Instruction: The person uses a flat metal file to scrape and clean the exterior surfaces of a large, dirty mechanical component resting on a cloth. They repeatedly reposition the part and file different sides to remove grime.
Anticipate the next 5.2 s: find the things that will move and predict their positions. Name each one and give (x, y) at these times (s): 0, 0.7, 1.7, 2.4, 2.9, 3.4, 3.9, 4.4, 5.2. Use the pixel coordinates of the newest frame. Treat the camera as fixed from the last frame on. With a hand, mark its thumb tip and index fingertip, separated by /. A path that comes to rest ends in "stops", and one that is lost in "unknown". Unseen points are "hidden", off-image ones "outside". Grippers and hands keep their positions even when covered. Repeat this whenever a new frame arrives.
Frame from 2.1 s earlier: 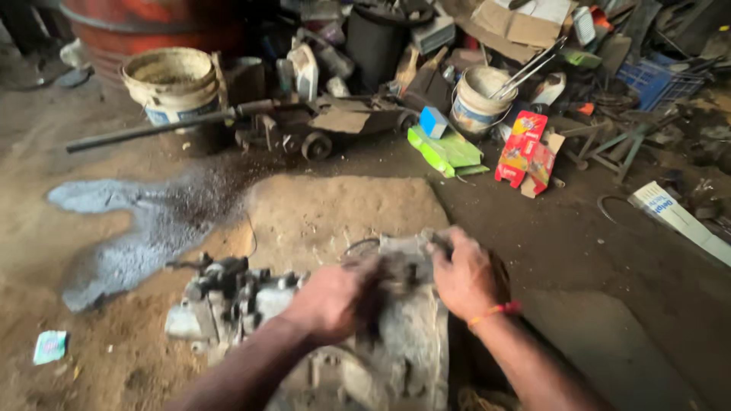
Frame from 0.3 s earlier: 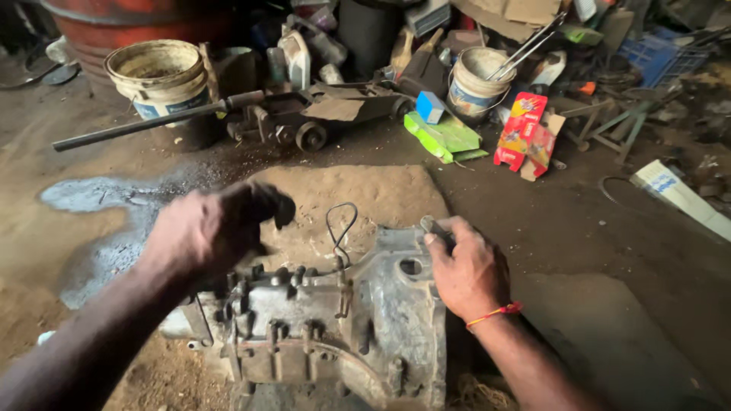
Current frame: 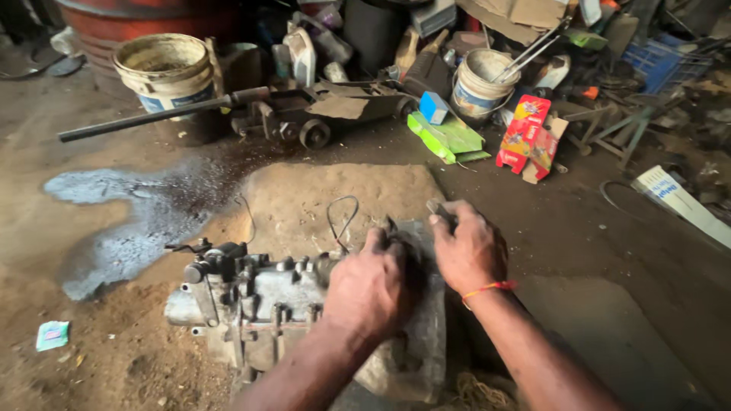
grimy metal gearbox housing: (314, 311) (329, 312) (327, 317) (329, 307) (324, 303) (336, 310) (322, 311) (343, 298) (328, 316)
dark greasy rag: (402, 257) (265, 260) (326, 218) (304, 246) (359, 292) (328, 276) (144, 246) (322, 301) (242, 235)
long flat metal file: (441, 213) (436, 217) (425, 222) (436, 233) (429, 224) (431, 214) (523, 291) (537, 298) (546, 310)
left hand: (388, 277)/(388, 262) (274, 265)/(281, 256) (330, 267)/(344, 241) (299, 280)/(312, 255) (347, 294)/(362, 315) (310, 289)/(328, 254) (153, 276)/(154, 249) (344, 331)/(343, 297) (251, 249)/(269, 245)
right hand: (434, 217)/(444, 210) (428, 220)/(438, 219) (422, 228)/(433, 223) (427, 237)/(438, 233) (424, 229)/(435, 225) (425, 218)/(436, 212) (420, 214)/(432, 209) (420, 215)/(433, 209) (423, 225)/(436, 220)

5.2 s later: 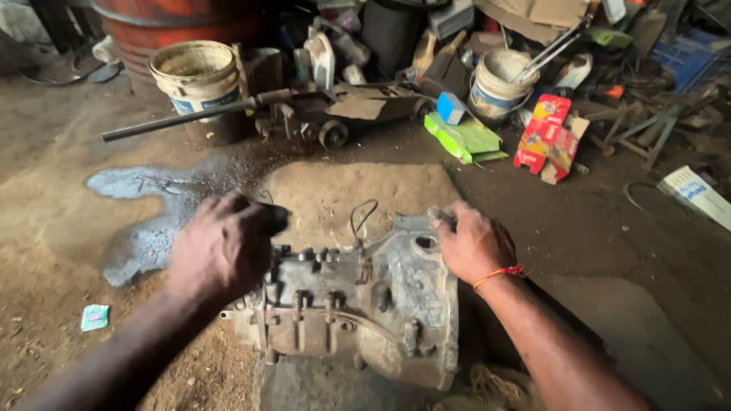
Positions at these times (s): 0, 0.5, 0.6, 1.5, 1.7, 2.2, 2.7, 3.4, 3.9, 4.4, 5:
grimy metal gearbox housing: (340, 303) (339, 309) (349, 306) (296, 287) (296, 294) (292, 294) stops
dark greasy rag: (265, 220) (290, 267) (321, 278) (330, 261) (326, 262) (323, 264) (320, 264) stops
long flat metal file: (554, 308) (551, 305) (551, 305) (533, 220) (553, 182) (490, 160) (483, 137) (474, 153) (495, 151) (506, 140) (467, 117)
left hand: (273, 233)/(289, 231) (303, 275)/(296, 274) (322, 265)/(313, 254) (381, 302)/(357, 276) (383, 301)/(356, 278) (385, 307)/(354, 282) (380, 304)/(351, 278) stops
right hand: (436, 221)/(449, 216) (430, 221)/(443, 210) (429, 220)/(441, 209) (437, 226)/(431, 208) (458, 231)/(441, 221) (430, 242)/(419, 239) (439, 246)/(423, 243) (431, 246)/(410, 240) (440, 243)/(427, 243) (448, 245)/(439, 243) (438, 249)/(430, 249)

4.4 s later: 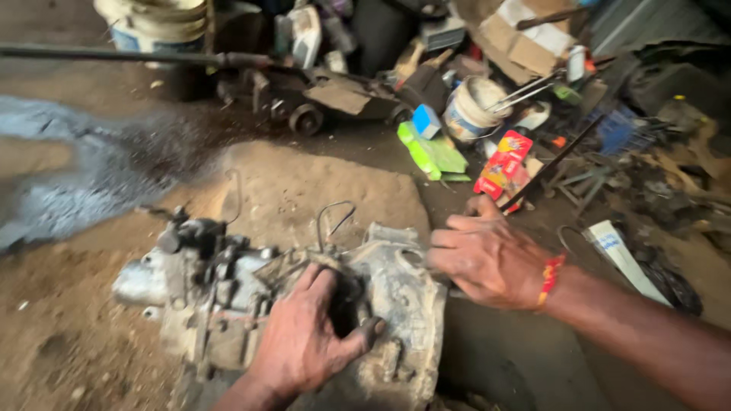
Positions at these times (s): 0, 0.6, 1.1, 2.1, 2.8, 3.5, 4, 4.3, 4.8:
dark greasy rag: (311, 274) (311, 273) (316, 270) (321, 274) (318, 272) (312, 275) (321, 276) stops
long flat metal file: (539, 177) (507, 144) (530, 181) (551, 168) (524, 122) (591, 178) (598, 244) (596, 255) (591, 255)
right hand: (456, 273)/(447, 270) (448, 277)/(439, 275) (451, 272)/(445, 265) (429, 255)/(418, 250) (417, 247)/(409, 244) (439, 273)/(422, 263) (427, 295)/(419, 276) (433, 295)/(424, 276) (423, 296)/(422, 279)

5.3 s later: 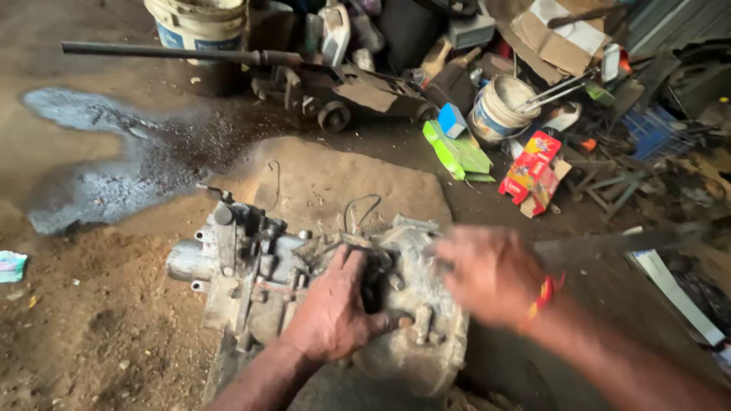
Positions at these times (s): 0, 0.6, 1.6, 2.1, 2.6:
dark greasy rag: (343, 253) (339, 253) (291, 251) (248, 271) (248, 271)
long flat metal file: (600, 245) (586, 270) (595, 303) (583, 343) (423, 296)
left hand: (402, 325)/(375, 260) (395, 330)/(376, 250) (316, 264)/(304, 225) (394, 379)/(391, 352) (368, 328)/(357, 319)
right hand: (438, 281)/(435, 263) (425, 280)/(421, 262) (434, 299)/(432, 276) (462, 362)/(454, 328) (499, 311)/(480, 277)

